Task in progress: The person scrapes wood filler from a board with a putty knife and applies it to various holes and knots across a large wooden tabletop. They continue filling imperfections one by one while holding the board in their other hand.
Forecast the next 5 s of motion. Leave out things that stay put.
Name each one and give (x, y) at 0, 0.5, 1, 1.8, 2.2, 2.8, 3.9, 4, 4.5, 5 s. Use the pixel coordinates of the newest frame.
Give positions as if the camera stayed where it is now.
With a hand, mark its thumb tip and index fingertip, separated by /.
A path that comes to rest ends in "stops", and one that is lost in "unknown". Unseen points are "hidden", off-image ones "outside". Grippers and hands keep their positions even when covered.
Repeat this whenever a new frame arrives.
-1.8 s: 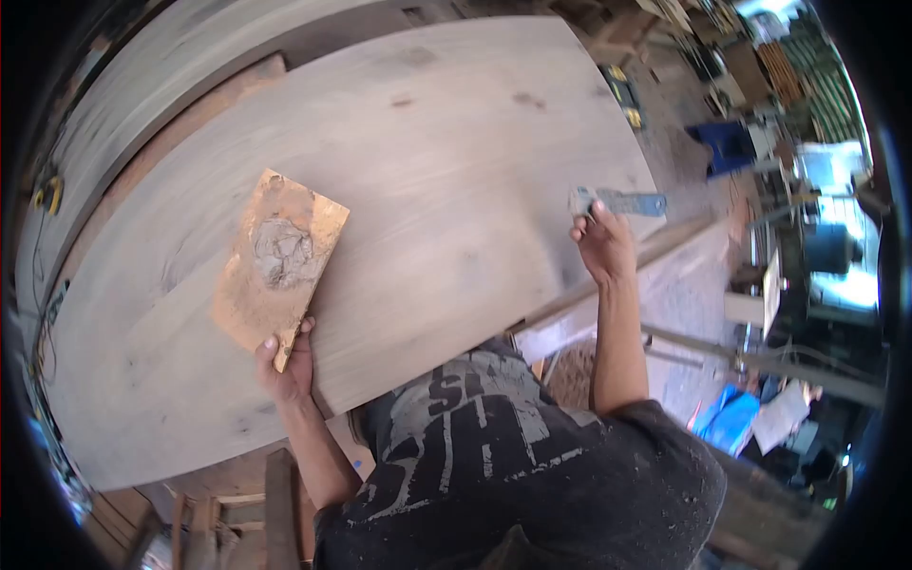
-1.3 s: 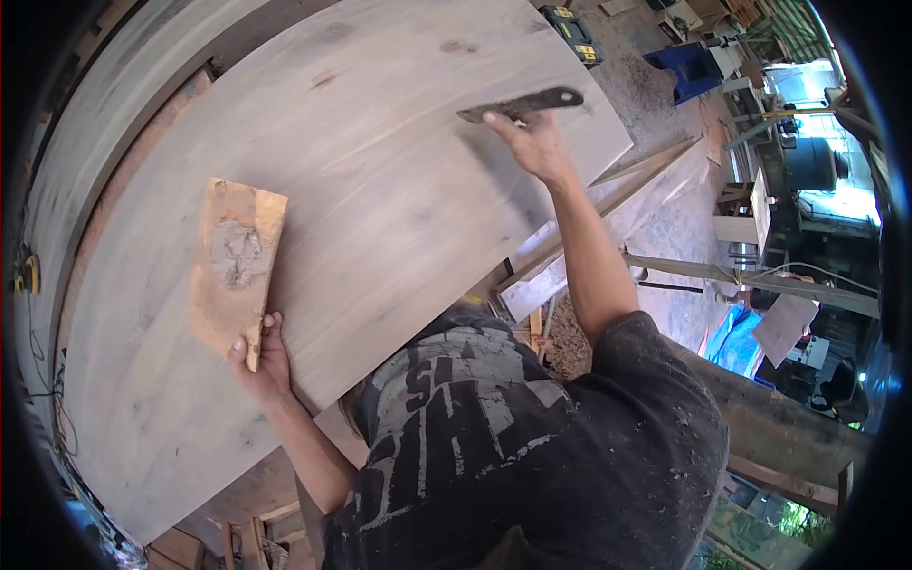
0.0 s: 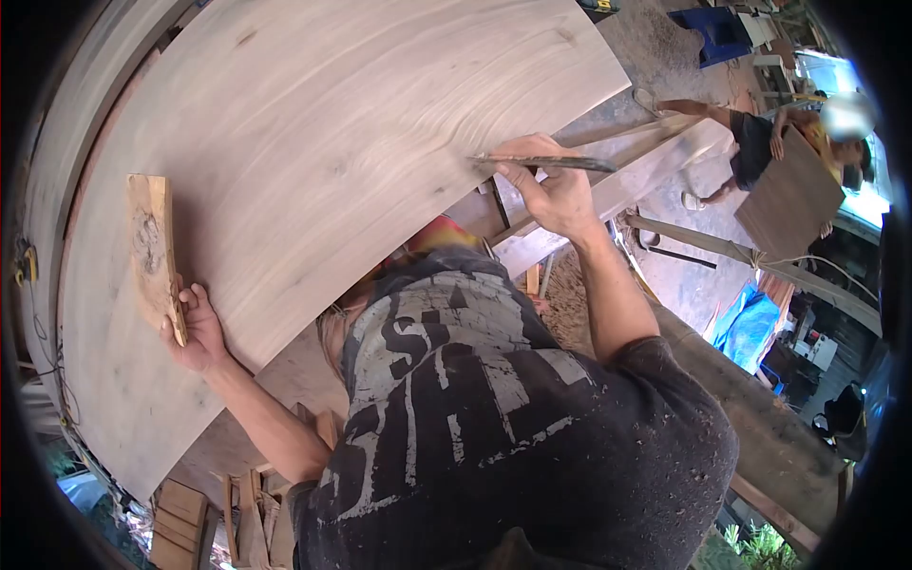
small wooden board with filler: (152, 252) (151, 252) (151, 253) (151, 254) (156, 248) (191, 157) (207, 137) (204, 138) (196, 145) (183, 149)
dark-handled putty knife: (544, 161) (512, 215) (541, 139) (458, 245) (502, 165) (336, 221) (382, 181) (403, 180) (270, 128) (228, 117)
left hand: (164, 323)/(164, 283) (164, 324)/(163, 283) (164, 322)/(162, 283) (164, 323)/(160, 285) (166, 321)/(159, 285) (177, 228)/(188, 195) (182, 198)/(197, 166) (180, 196)/(198, 164) (181, 188)/(205, 161) (181, 191)/(209, 168)
right hand: (501, 170)/(498, 156) (504, 204)/(495, 185) (506, 155)/(510, 166) (460, 235)/(442, 209) (460, 187)/(468, 201) (348, 204)/(319, 186) (342, 229)/(357, 222) (356, 226)/(366, 222) (234, 152)/(241, 132) (213, 134)/(220, 116)

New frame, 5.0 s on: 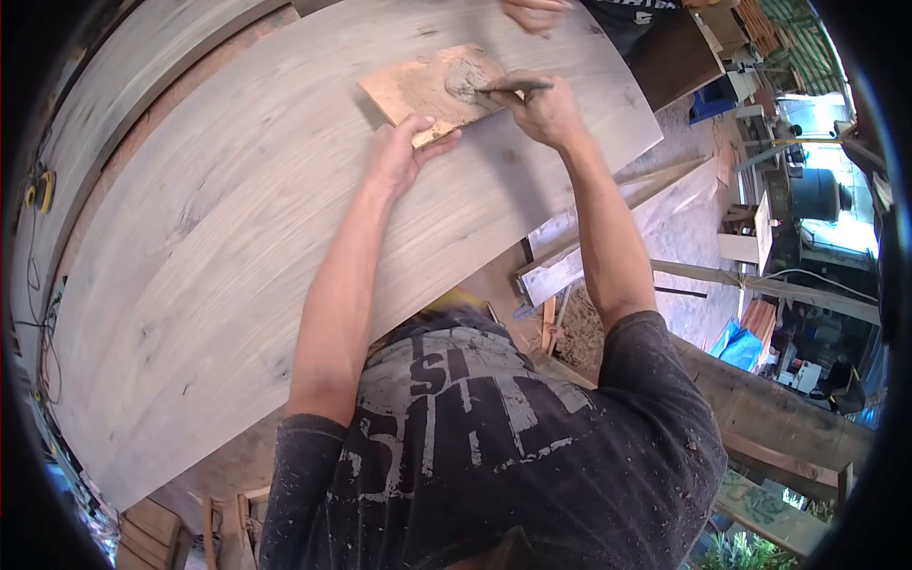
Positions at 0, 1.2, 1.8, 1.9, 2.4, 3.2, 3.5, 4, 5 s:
small wooden board with filler: (435, 90) (119, 336) (117, 343) (118, 342) (116, 342) (116, 343) (117, 348) stops
dark-handled putty knife: (513, 87) (356, 344) (319, 372) (331, 383) (333, 381) (313, 339) (298, 417) (314, 365) (301, 382)
left hand: (428, 119)/(439, 116) (131, 384)/(127, 344) (125, 396)/(122, 367) stops
right hand: (496, 91)/(496, 83) (332, 372)/(328, 361) (310, 366)/(293, 364) (324, 370)/(301, 368) (324, 370)/(302, 369) (294, 368)/(311, 356) (293, 407)/(272, 403) (297, 382)/(310, 376) (282, 402)/(287, 386)

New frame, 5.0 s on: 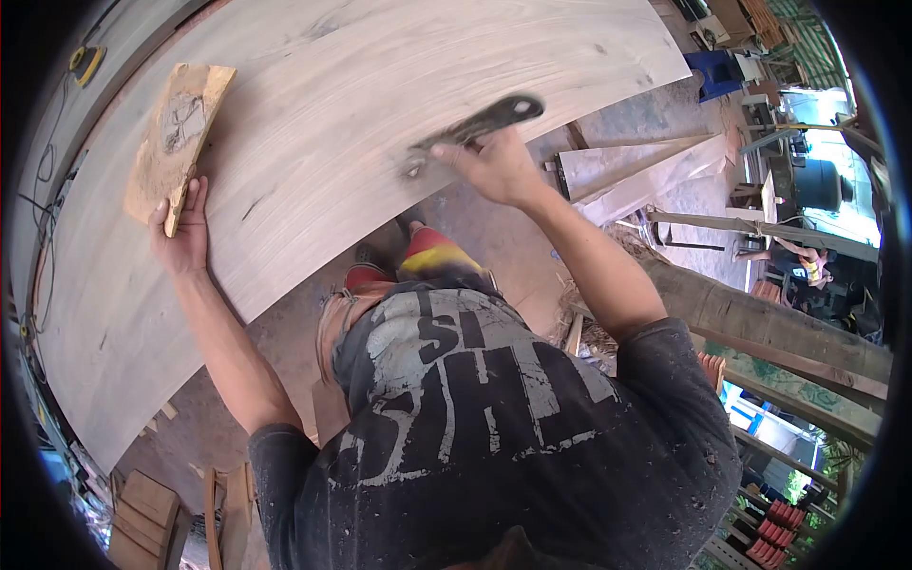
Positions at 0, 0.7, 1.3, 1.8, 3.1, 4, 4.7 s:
small wooden board with filler: (177, 140) (177, 140) (170, 148) (161, 159) (175, 154) stops
dark-handled putty knife: (476, 125) (479, 135) (377, 176) (292, 234) (282, 261) (305, 238) (307, 167)
right hand: (443, 152)/(443, 146) (450, 157)/(462, 165) (341, 195)/(338, 185) (284, 223)/(264, 216) (269, 238)/(255, 231) (296, 225)/(281, 210) (279, 202)/(302, 202)

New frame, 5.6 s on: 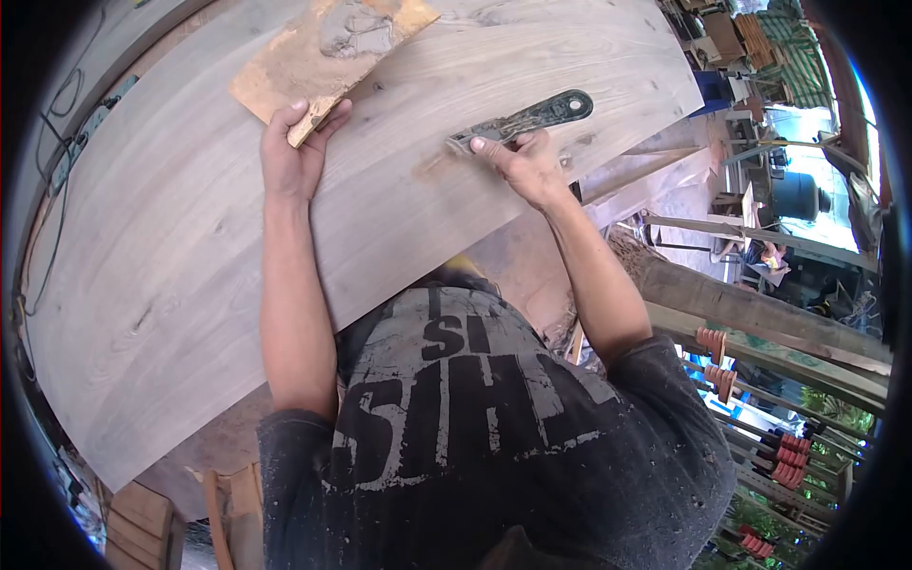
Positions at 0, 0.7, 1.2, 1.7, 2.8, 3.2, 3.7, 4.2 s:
small wooden board with filler: (328, 57) (297, 58) stops
dark-handled putty knife: (519, 123) (466, 75) (462, 74) (447, 44) (449, 53) (465, 61) (435, 34) (466, 34)
left hand: (298, 105)/(320, 83) (284, 111)/(294, 88) (284, 112)/(290, 88) stops
right hand: (477, 151)/(494, 159) (436, 88)/(433, 81) (444, 101)/(432, 94) (425, 75)/(426, 78) (426, 75)/(419, 70) (451, 85)/(440, 75) (414, 70)/(416, 74) (443, 68)/(441, 72)

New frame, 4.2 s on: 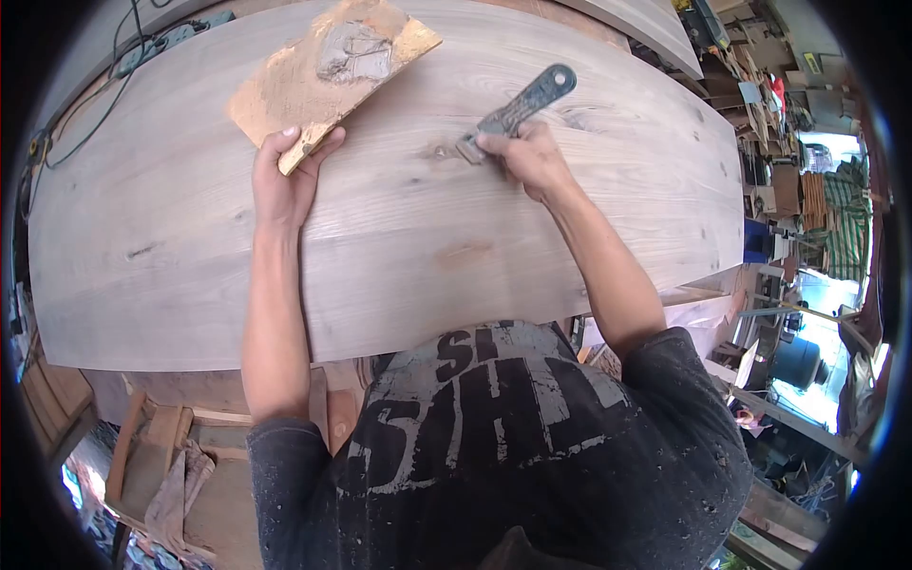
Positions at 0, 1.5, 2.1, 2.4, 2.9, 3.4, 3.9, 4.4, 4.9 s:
dark-handled putty knife: (517, 113) (523, 105) (462, 91) (511, 110) (533, 97) (529, 129) (512, 125) (476, 145) (455, 146)
right hand: (478, 141)/(477, 143) (481, 129)/(485, 131) (450, 133)/(463, 132) (472, 140)/(475, 144) (486, 123)/(486, 126) (504, 126)/(499, 122) (491, 124)/(480, 120) (467, 135)/(454, 126) (450, 139)/(436, 125)

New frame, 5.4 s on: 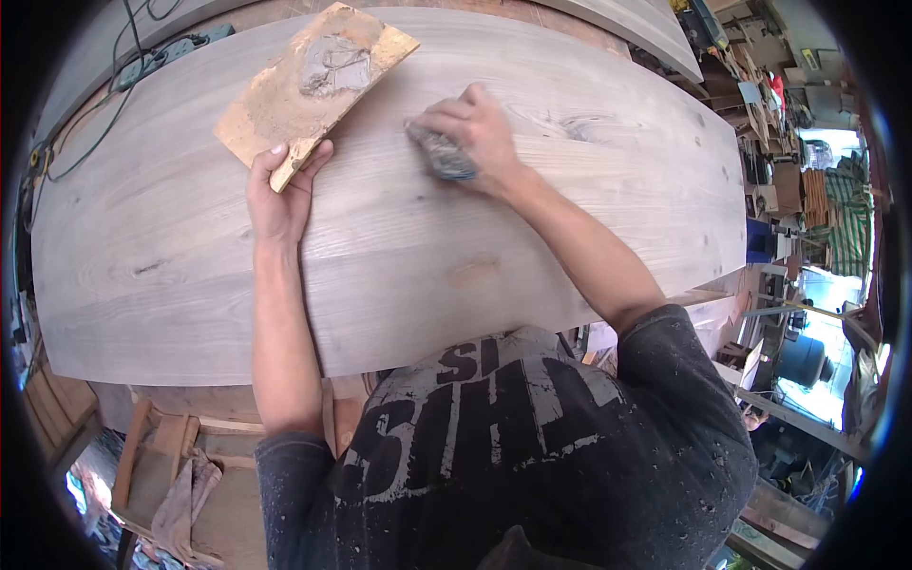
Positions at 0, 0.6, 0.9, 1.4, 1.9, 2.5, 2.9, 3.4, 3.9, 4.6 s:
small wooden board with filler: (314, 91) (316, 92) (316, 91) (314, 92) (309, 93) (307, 92) (301, 97) (299, 95) (290, 97) (290, 95)
dark-handled putty knife: (440, 151) (562, 119) (543, 114) (482, 98) (582, 130) (488, 103) (443, 166) (423, 146) (378, 191) (533, 122)
right hand: (431, 144)/(421, 130) (523, 130)/(527, 143) (503, 128)/(508, 138) (446, 122)/(452, 131) (537, 135)/(538, 147) (454, 129)/(457, 131) (438, 149)/(426, 147) (418, 147)/(403, 136) (387, 170)/(372, 151) (484, 129)/(483, 138)

